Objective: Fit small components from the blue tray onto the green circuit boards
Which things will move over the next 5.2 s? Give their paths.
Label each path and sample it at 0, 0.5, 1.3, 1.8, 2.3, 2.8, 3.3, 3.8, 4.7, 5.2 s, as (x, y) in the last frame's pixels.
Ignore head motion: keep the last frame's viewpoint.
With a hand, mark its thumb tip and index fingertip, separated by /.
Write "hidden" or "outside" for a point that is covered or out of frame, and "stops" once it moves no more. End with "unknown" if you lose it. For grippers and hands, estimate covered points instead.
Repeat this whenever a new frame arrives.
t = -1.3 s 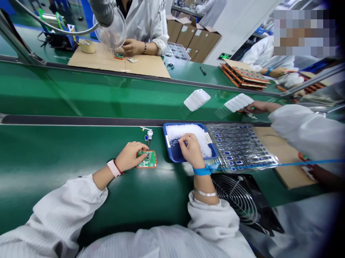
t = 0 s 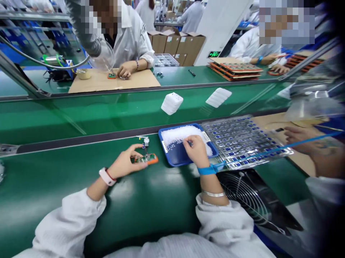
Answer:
green circuit board in orange casing: (148, 160) (110, 122) (81, 129) stops
left hand: (145, 161)/(144, 145) (118, 126)/(108, 112) (117, 151)/(116, 142) (118, 152)/(118, 145) (118, 152)/(118, 146) (118, 152)/(118, 146) (122, 153)/(120, 146) (124, 155)/(120, 147) (131, 158)/(120, 143) (128, 155)/(118, 140)

